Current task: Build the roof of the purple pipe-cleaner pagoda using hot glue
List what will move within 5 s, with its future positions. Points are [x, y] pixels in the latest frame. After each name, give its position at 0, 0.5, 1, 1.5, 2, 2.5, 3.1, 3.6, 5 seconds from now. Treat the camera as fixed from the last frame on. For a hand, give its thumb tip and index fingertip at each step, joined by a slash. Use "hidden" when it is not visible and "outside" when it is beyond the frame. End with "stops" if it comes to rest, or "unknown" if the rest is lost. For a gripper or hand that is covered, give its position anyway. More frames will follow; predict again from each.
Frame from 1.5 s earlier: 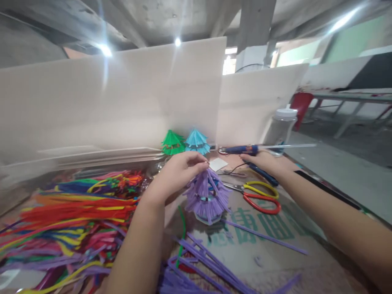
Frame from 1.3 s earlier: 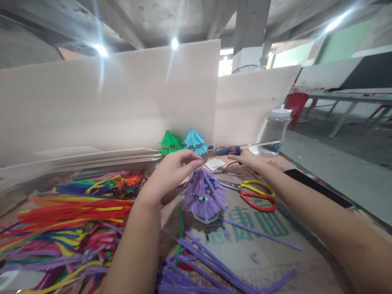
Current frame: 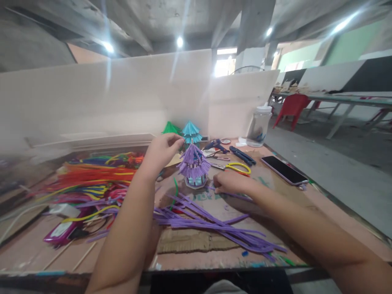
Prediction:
purple pipe cleaner: [238, 196] [229, 164] [217, 153] [219, 151] [216, 178] [213, 179] [209, 182] [207, 181] [199, 181]
left hand: [185, 140]/[184, 143] [192, 141]/[194, 140] [186, 139]/[188, 142] [189, 141]/[191, 143] [188, 142]/[188, 144] [190, 143]/[191, 145] [191, 144]/[191, 146] [192, 144]/[191, 146] [194, 149]/[196, 146]
right hand: [216, 193]/[217, 190] [217, 157]/[221, 158] [210, 152]/[207, 154] [214, 150]/[215, 159] [206, 164]/[212, 173] [203, 168]/[207, 176] [201, 168]/[206, 176] [199, 169]/[202, 176] [201, 163]/[206, 169]

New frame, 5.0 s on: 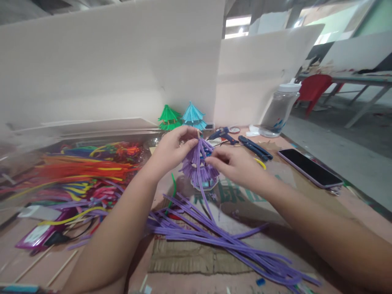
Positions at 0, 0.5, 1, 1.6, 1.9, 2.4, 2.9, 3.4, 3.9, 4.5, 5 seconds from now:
left hand: [197, 141]/[200, 137] [203, 159]/[204, 132] [202, 155]/[204, 132] [200, 148]/[205, 134] [199, 146]/[203, 136] [198, 142]/[201, 135] [199, 142]/[199, 135] [204, 151]/[203, 136] [204, 150]/[202, 135] [203, 149]/[203, 137] [201, 137]/[202, 142]
right hand: [206, 160]/[213, 167] [214, 152]/[210, 150] [213, 152]/[211, 150] [212, 171]/[205, 176] [207, 172]/[203, 177] [207, 181]/[211, 187] [212, 162]/[208, 165] [207, 160]/[206, 158] [211, 154]/[206, 151] [211, 153]/[212, 160] [214, 151]/[216, 157]

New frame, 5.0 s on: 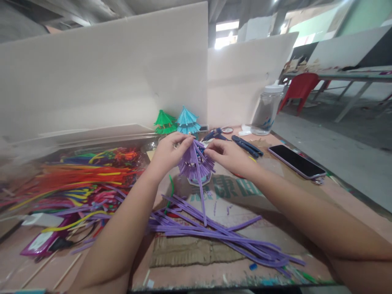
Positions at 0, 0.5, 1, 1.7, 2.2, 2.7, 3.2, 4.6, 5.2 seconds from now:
purple pipe-cleaner pagoda: [196, 162] [195, 163] [192, 163] [191, 164] [192, 164] [189, 161] [189, 162] [187, 155] [192, 162]
purple pipe cleaner: [201, 183] [197, 182] [194, 184] [203, 176] [199, 182] [199, 179] [200, 181] [176, 173] [188, 181]
left hand: [193, 139]/[194, 143] [189, 138]/[191, 142] [191, 143]/[195, 141] [189, 146]/[192, 142] [191, 141]/[193, 143] [183, 134]/[185, 139] [164, 130]/[170, 129] [181, 124]/[182, 127] [179, 132]/[181, 131]
right hand: [206, 151]/[208, 157] [194, 166]/[203, 175] [192, 174]/[191, 182] [193, 169]/[194, 176] [192, 176]/[194, 186] [215, 154]/[217, 160] [224, 149]/[223, 151] [228, 148]/[223, 150] [224, 150]/[221, 152]

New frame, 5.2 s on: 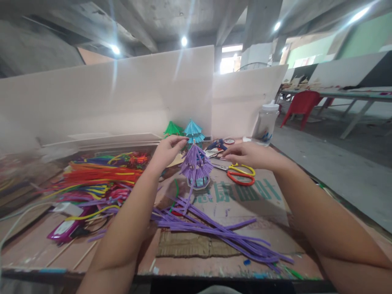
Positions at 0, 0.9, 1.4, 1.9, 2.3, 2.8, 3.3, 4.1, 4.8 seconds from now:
purple pipe-cleaner pagoda: [197, 167] [195, 165] [189, 168] [189, 171] [194, 174] [198, 175] [198, 175] [195, 167] [191, 163]
purple pipe cleaner: [192, 183] [188, 182] [186, 187] [190, 191] [197, 194] [202, 197] [200, 198] [195, 194] [192, 199]
red and yellow scissors: [234, 171] [233, 172] [245, 158] [246, 173] [240, 178] [237, 181] [236, 180] [228, 172] [241, 177]
left hand: [187, 141]/[189, 140] [190, 144]/[189, 144] [187, 142]/[184, 145] [188, 144]/[186, 147] [197, 147]/[194, 150] [201, 149]/[198, 151] [202, 150]/[199, 152] [193, 144]/[192, 146] [187, 140]/[186, 142]
right hand: [224, 158]/[222, 159] [237, 176]/[230, 172] [241, 160]/[234, 151] [240, 178]/[236, 176] [235, 188]/[235, 182] [233, 190]/[232, 186] [230, 189]/[231, 185] [224, 177]/[221, 175] [235, 184]/[229, 180]

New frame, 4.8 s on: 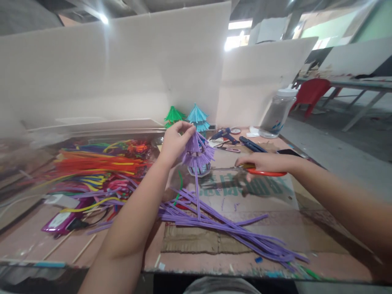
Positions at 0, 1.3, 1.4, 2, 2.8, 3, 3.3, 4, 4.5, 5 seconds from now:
blue hot glue gun: [224, 133] [224, 133] [224, 133] [224, 133] [232, 123] [235, 110] [226, 124] [223, 136] stops
purple pipe cleaner: [197, 191] [222, 178] [221, 177] [228, 180] stops
red and yellow scissors: [251, 170] [239, 173] [239, 173] [245, 173] stops
right hand: [246, 178]/[238, 173] [227, 172]/[219, 176] [226, 171]/[217, 175] [234, 144]/[233, 139] [230, 130]/[233, 133] [229, 120]/[228, 120] [218, 138]/[222, 138] [213, 147]/[216, 143] stops

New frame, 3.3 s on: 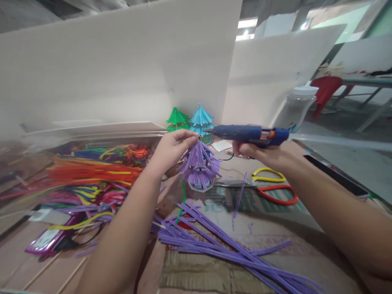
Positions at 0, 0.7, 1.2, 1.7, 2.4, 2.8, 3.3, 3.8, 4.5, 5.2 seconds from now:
blue hot glue gun: [250, 135] [243, 147] [243, 147] [243, 146] [243, 146] [242, 148] [242, 149] [242, 151] [242, 154] [243, 160]
right hand: [230, 148]/[234, 146] [223, 156]/[226, 151] [222, 156]/[225, 151] [222, 154]/[227, 150] [221, 155]/[227, 154] [222, 156]/[225, 153] [222, 157]/[229, 159] [223, 158]/[228, 158] [223, 162]/[227, 158] [226, 168]/[226, 161]

